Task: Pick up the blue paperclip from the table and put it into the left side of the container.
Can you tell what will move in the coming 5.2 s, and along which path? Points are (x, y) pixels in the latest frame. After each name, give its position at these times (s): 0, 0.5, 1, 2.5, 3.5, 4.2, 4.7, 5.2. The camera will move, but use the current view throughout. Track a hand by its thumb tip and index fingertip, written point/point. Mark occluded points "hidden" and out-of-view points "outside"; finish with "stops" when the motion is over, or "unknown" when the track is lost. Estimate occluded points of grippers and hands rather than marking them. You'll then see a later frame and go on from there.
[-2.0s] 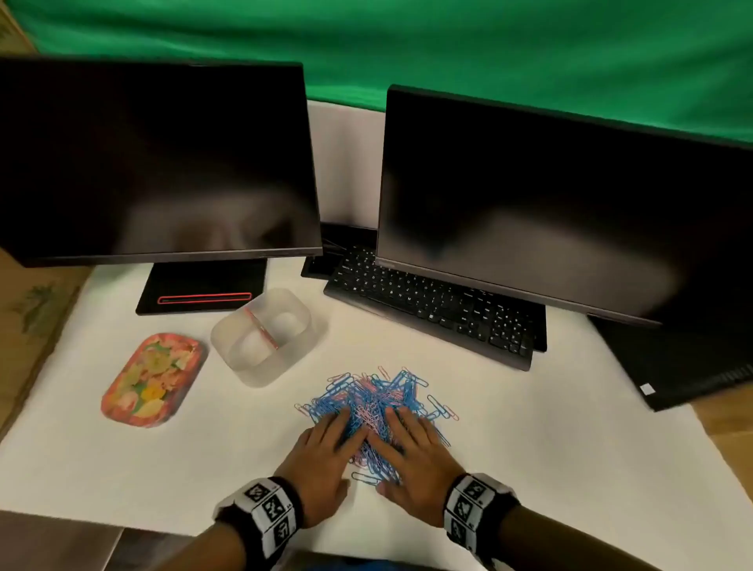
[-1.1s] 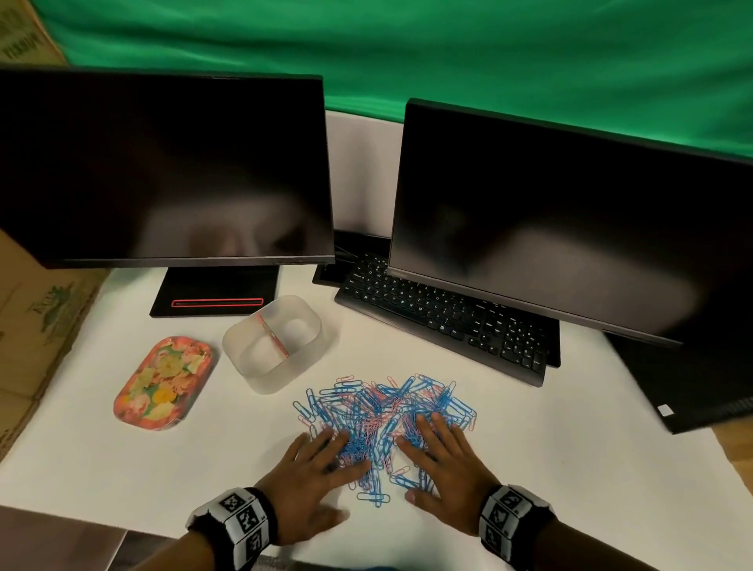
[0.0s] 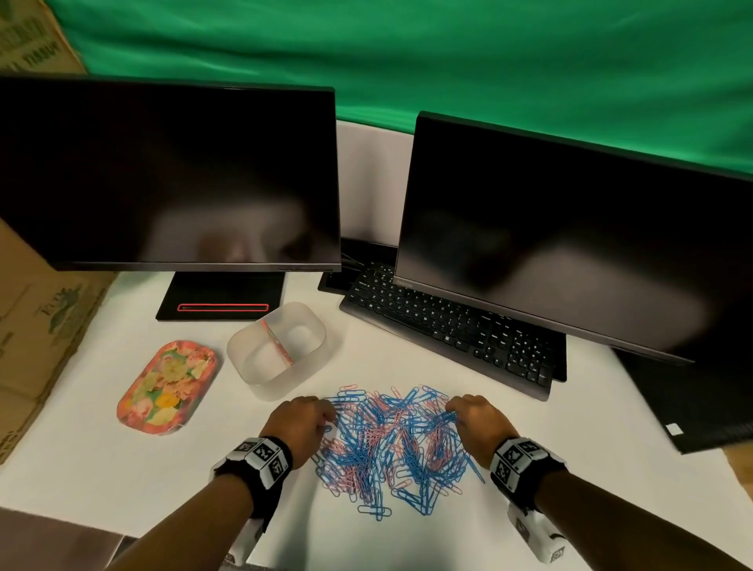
bunch of blue paperclips: hidden hidden (460, 394) (454, 396) (266, 287) (262, 363) stops
left hand: (317, 421)/(336, 414) (330, 408)/(335, 413) (385, 401)/(389, 404) (385, 425)/(377, 424) (235, 293)/(248, 313) (212, 337)/(223, 347) (292, 423)/(306, 417) (299, 423)/(302, 426)
right hand: (464, 415)/(446, 401) (463, 406)/(462, 412) (443, 393)/(455, 398) (447, 394)/(460, 395) (252, 257)/(264, 258) (261, 333)/(257, 339) (376, 397)/(371, 404) (373, 423)/(366, 428)

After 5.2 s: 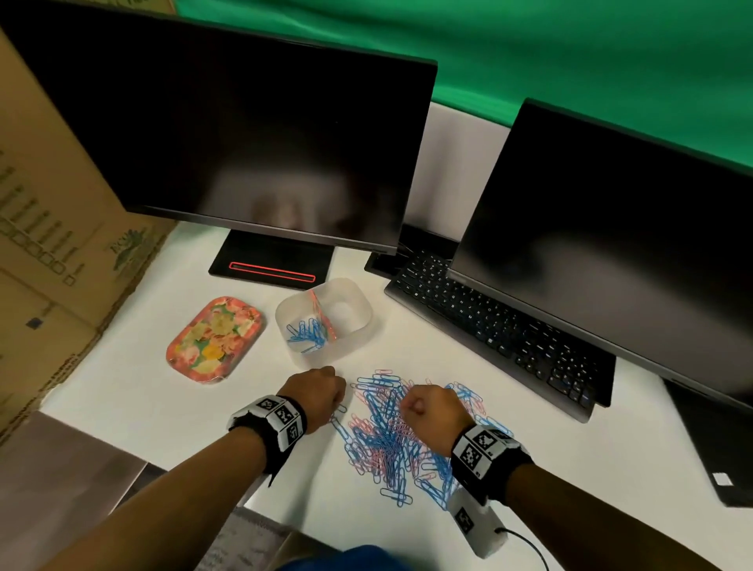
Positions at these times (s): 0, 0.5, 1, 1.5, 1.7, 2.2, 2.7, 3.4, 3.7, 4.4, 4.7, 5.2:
pile of blue and pink paperclips: (398, 439) (398, 439) (398, 439) (398, 439) (398, 439) (398, 439) (398, 439) (398, 439) (398, 439) (398, 439) (398, 439) (438, 429)
few blue paperclips: hidden hidden hidden hidden hidden (329, 382) (347, 376) (372, 369) (331, 357) hidden hidden hidden
left hand: (333, 397)/(335, 401) (332, 395)/(332, 395) (314, 385)/(324, 378) (302, 400)/(310, 391) (314, 408)/(318, 403) (321, 387)/(335, 378) (364, 366)/(368, 367) (365, 372)/(369, 364) (339, 345)/(349, 345) (287, 287)/(292, 293) (334, 326)/(342, 326) (358, 472)/(386, 437)
right hand: (407, 411)/(400, 415) (404, 383)/(395, 386) (402, 374)/(388, 369) (402, 376)/(392, 370) (398, 379)/(386, 368) (411, 363)/(404, 365) (405, 377)/(393, 366) (402, 367)/(402, 374) (380, 349)/(371, 344) (317, 300)/(308, 297) (375, 328)/(362, 326) (407, 516)/(396, 460)

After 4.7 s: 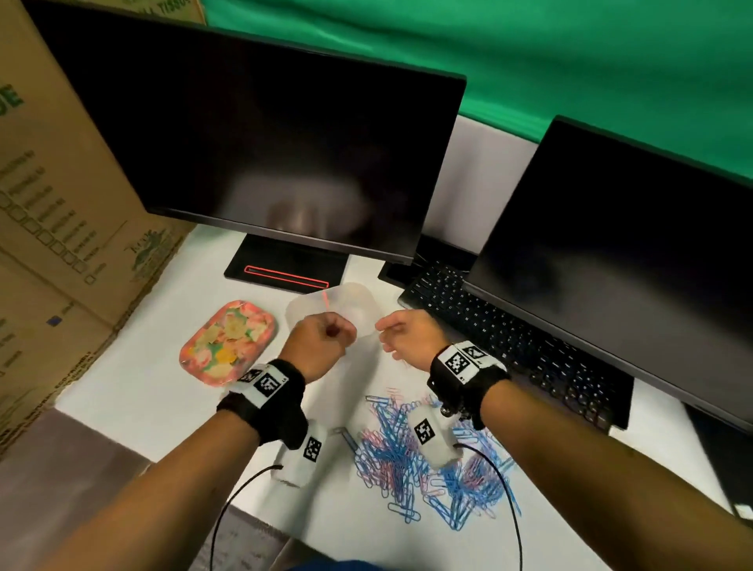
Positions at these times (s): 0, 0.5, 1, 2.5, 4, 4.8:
pile of blue and pink paperclips: (421, 464) (454, 448) (435, 458) stops
blue paperclip: hidden hidden hidden (356, 417) (343, 391) hidden
left hand: (348, 335)/(355, 336) (366, 484)/(395, 450) (341, 446)/(358, 440) (342, 421)/(340, 422) (331, 400)/(341, 401) (312, 360)/(320, 362)
right hand: (388, 339)/(375, 336) (415, 533)/(405, 474) (445, 480)/(438, 473) (408, 494)/(407, 485) (406, 403)/(391, 401) (329, 319)/(315, 306)

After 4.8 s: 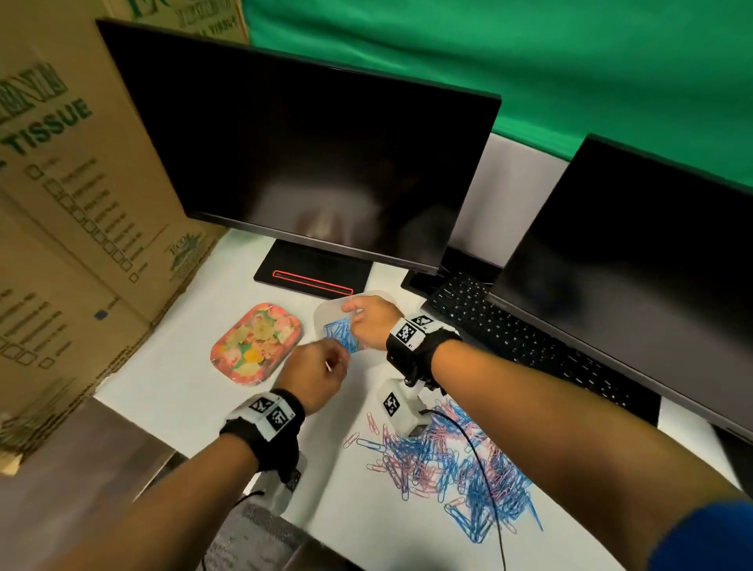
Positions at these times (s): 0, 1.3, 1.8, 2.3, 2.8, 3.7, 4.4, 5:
bunch of blue paperclips: hidden hidden hidden (472, 405) (489, 420) (359, 298) (342, 337) (342, 337)
left hand: (339, 363)/(347, 366) (370, 415)/(378, 417) (392, 436)/(396, 436) (410, 425)/(418, 418) (413, 419)/(407, 412) (336, 326)/(331, 331) (330, 316)/(340, 309) (399, 419)/(408, 412)
right hand: (356, 325)/(343, 311) (415, 443)/(409, 442) (435, 419)/(438, 422) (483, 385)/(481, 390) (499, 393)/(497, 396) (361, 274)/(355, 274) (374, 298)/(366, 287) (473, 458)/(469, 467)

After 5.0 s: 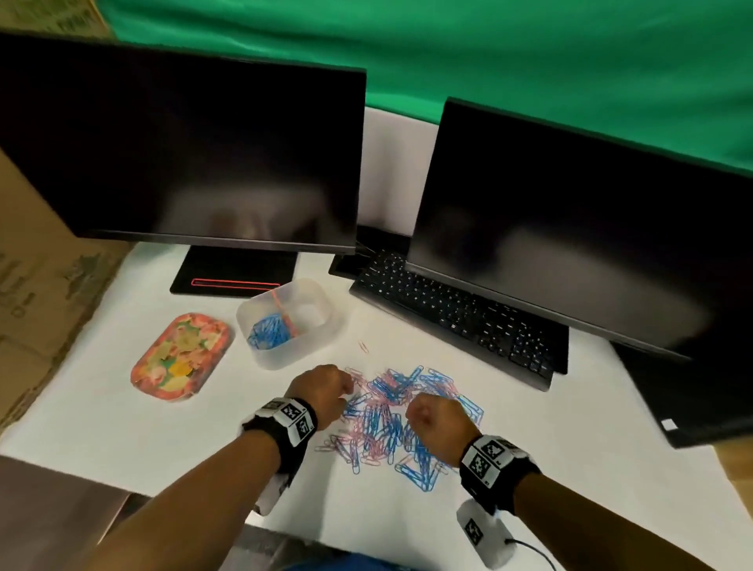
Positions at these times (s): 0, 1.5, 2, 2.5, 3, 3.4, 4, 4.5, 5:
few blue paperclips: hidden (338, 382) (328, 370) (312, 380) (304, 363) (252, 318) (269, 329) (269, 329) hidden
left hand: (341, 398)/(350, 389) (332, 382)/(331, 382) (321, 372)/(332, 366) (311, 369)/(322, 372) (304, 339)/(320, 353) (245, 284)/(256, 300) (249, 315)/(262, 312) (335, 372)/(337, 368) (331, 376)/(352, 367)
right hand: (412, 416)/(410, 425) (428, 452)/(431, 438) (417, 450)/(417, 448) (416, 472)/(414, 474) (406, 473)/(390, 470) (331, 378)/(324, 384) (282, 306)/(271, 307) (409, 363)/(397, 368) (385, 457)/(372, 452)

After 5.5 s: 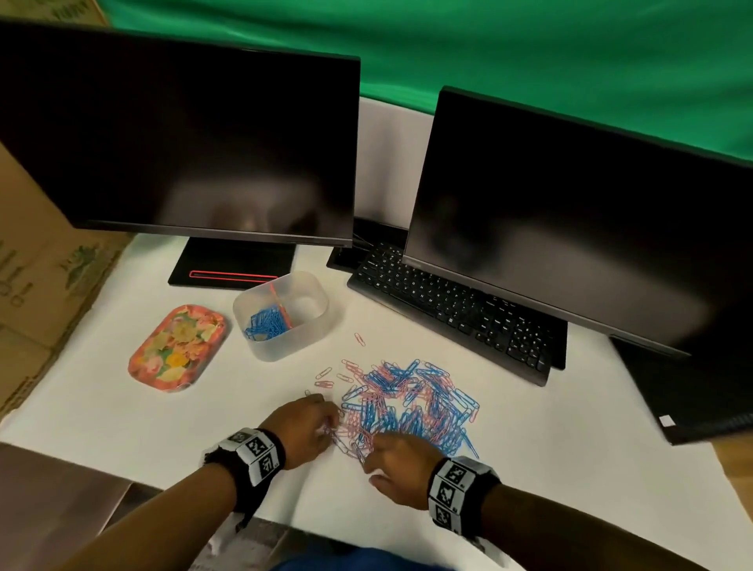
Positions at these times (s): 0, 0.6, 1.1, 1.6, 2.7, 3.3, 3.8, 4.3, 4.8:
few blue paperclips: hidden hidden hidden hidden (319, 395) (382, 407) (385, 421) (384, 414) hidden
left hand: (328, 435)/(334, 427) (333, 427)/(336, 419) (332, 409)/(335, 407) (338, 422)/(337, 422) (323, 387)/(330, 391) (399, 420)/(387, 422) (386, 428)/(386, 413) (384, 419)/(374, 413) (380, 408)/(381, 412)
right hand: (373, 471)/(370, 463) (392, 458)/(379, 456) (397, 461)/(380, 452) (405, 454)/(396, 456) (431, 414)/(424, 404) (421, 459)/(434, 463) (449, 461)/(449, 467) (449, 439)/(448, 433) (445, 425)/(444, 436)

